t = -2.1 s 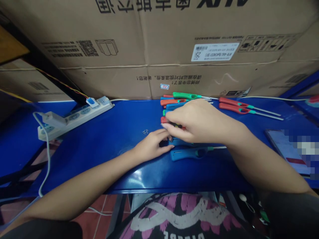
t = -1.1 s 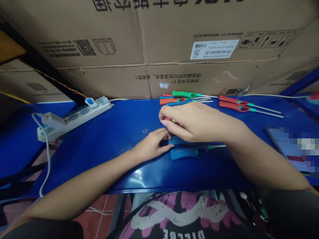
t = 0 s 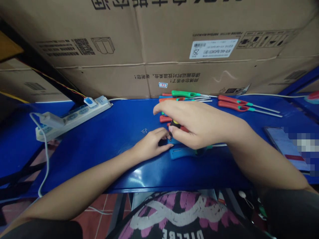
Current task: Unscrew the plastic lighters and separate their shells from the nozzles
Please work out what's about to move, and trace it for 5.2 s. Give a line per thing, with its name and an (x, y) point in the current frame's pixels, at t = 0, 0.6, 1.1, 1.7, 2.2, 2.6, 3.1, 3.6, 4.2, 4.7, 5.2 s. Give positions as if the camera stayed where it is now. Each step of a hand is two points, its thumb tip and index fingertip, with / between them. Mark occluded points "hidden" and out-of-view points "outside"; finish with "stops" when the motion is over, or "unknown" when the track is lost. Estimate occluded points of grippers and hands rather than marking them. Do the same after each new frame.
black and yellow screwdriver: (175, 124) (173, 126) (187, 137) (180, 137) (177, 145) (177, 144) (175, 143) (172, 142) (170, 141) (174, 136) (174, 141)
left hand: (172, 145)/(171, 139) (172, 144)/(172, 138) (171, 140)/(170, 142) (169, 135)/(168, 135) (146, 126)/(144, 130) (147, 125)/(144, 129) (177, 166)/(177, 150) (177, 160)/(176, 150) (174, 155)/(173, 149) (176, 157)/(176, 146) (174, 156)/(173, 151)
right hand: (167, 127)/(161, 121) (167, 129)/(165, 125) (182, 140)/(188, 143) (177, 143)/(181, 144) (168, 149)/(171, 145) (168, 152)/(174, 143) (177, 147)/(175, 145) (170, 139)/(165, 132) (171, 147)/(170, 140) (169, 141)/(169, 133) (170, 145)/(172, 140)

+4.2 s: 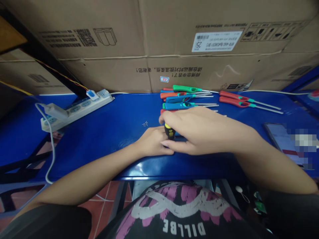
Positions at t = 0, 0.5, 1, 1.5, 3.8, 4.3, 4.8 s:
black and yellow screwdriver: (169, 131) (174, 127) (173, 131) (176, 129) (174, 129) (173, 129) (176, 131)
right hand: (170, 136)/(169, 131) (169, 131)/(169, 124) (169, 135)/(172, 131) (170, 132)/(172, 128) (171, 133)/(164, 122) (173, 135)/(166, 126) (173, 135)/(174, 132)

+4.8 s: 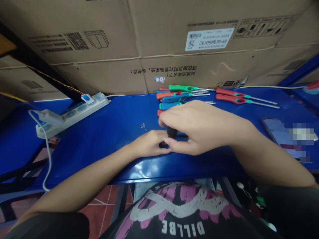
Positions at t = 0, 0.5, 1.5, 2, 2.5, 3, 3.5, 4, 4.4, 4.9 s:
black and yellow screwdriver: (171, 132) (169, 133) (171, 128) (170, 131) (171, 131) (171, 134) hidden hidden hidden (137, 189)
right hand: (169, 136)/(170, 132) (169, 137)/(162, 131) (166, 132)/(166, 125) (170, 135)/(164, 129) (169, 134)/(165, 129) (175, 139)/(166, 132) (167, 169)/(163, 172) (167, 164)/(160, 175) (158, 176)/(155, 186) (148, 207)/(139, 200)

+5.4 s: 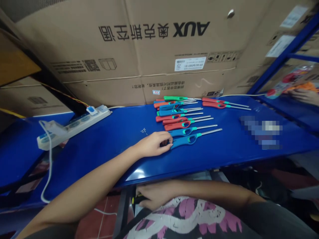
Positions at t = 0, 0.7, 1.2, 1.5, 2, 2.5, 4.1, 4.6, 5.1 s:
black and yellow screwdriver: (139, 197) (195, 117) (192, 136) (191, 141) (214, 103) (222, 97) (166, 115) (164, 119) (168, 119)
pair of blue lighters: (185, 137) (185, 137) (180, 140) (180, 143) (200, 100) (212, 99) (209, 97) stops
red lighter: (180, 125) (180, 125) (180, 125) (180, 125) (180, 125) (180, 125) (171, 134) stops
left hand: (172, 145)/(172, 146) (169, 133)/(166, 136) (144, 123)/(140, 127) (144, 122)/(140, 126) (160, 130)/(162, 127) (163, 136)/(169, 130) (170, 137)/(171, 131) stops
right hand: (140, 210)/(138, 200) (191, 124)/(198, 124) (193, 138)/(193, 137) (192, 141)/(194, 141) (208, 106)/(204, 105) (220, 100)/(221, 102) (155, 113)/(166, 115) (164, 120)/(165, 120) (166, 121)/(168, 121)

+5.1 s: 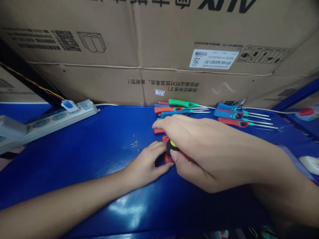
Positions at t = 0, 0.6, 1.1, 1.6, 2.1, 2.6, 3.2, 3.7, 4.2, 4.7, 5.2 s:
black and yellow screwdriver: (172, 147) (175, 149) (176, 144) (177, 143) (177, 149) (173, 148) (169, 147) (169, 149) (170, 145) (170, 142) (170, 140)
red lighter: (170, 159) (187, 155) (170, 159) (172, 159) (170, 159) (168, 160) (178, 157) (173, 160) (168, 163) stops
right hand: (168, 153)/(171, 148) (167, 150)/(168, 148) (169, 144)/(169, 140) (171, 145)/(170, 140) (170, 151)/(170, 145) (168, 152)/(166, 147) (165, 151)/(164, 143) (167, 150)/(159, 139) (163, 146)/(162, 137) (164, 141)/(158, 130) (163, 142)/(158, 130)

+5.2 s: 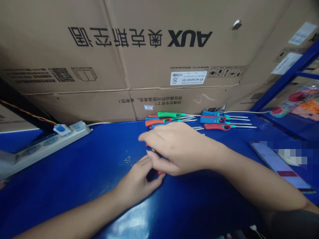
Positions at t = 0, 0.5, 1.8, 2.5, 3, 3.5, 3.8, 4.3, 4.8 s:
black and yellow screwdriver: (156, 152) (161, 144) (186, 149) stops
red lighter: (161, 173) (170, 169) (185, 170) (188, 173) (186, 173) (187, 174) (187, 174) (188, 175) (189, 177)
left hand: (161, 174)/(164, 169) (166, 176)/(165, 169) (156, 170)/(161, 170) (165, 168)/(159, 167) (159, 172)/(158, 172) (162, 171)/(158, 171) (165, 170)/(157, 170) (159, 176)/(158, 173) (152, 158)/(148, 159)
right hand: (148, 155)/(146, 144) (160, 150)/(158, 147) (195, 153)/(190, 154) (197, 155)/(193, 157) (196, 154)/(193, 157) (195, 154)/(188, 154) (192, 155)/(186, 154) (195, 154)/(190, 155) (194, 154)/(196, 156)

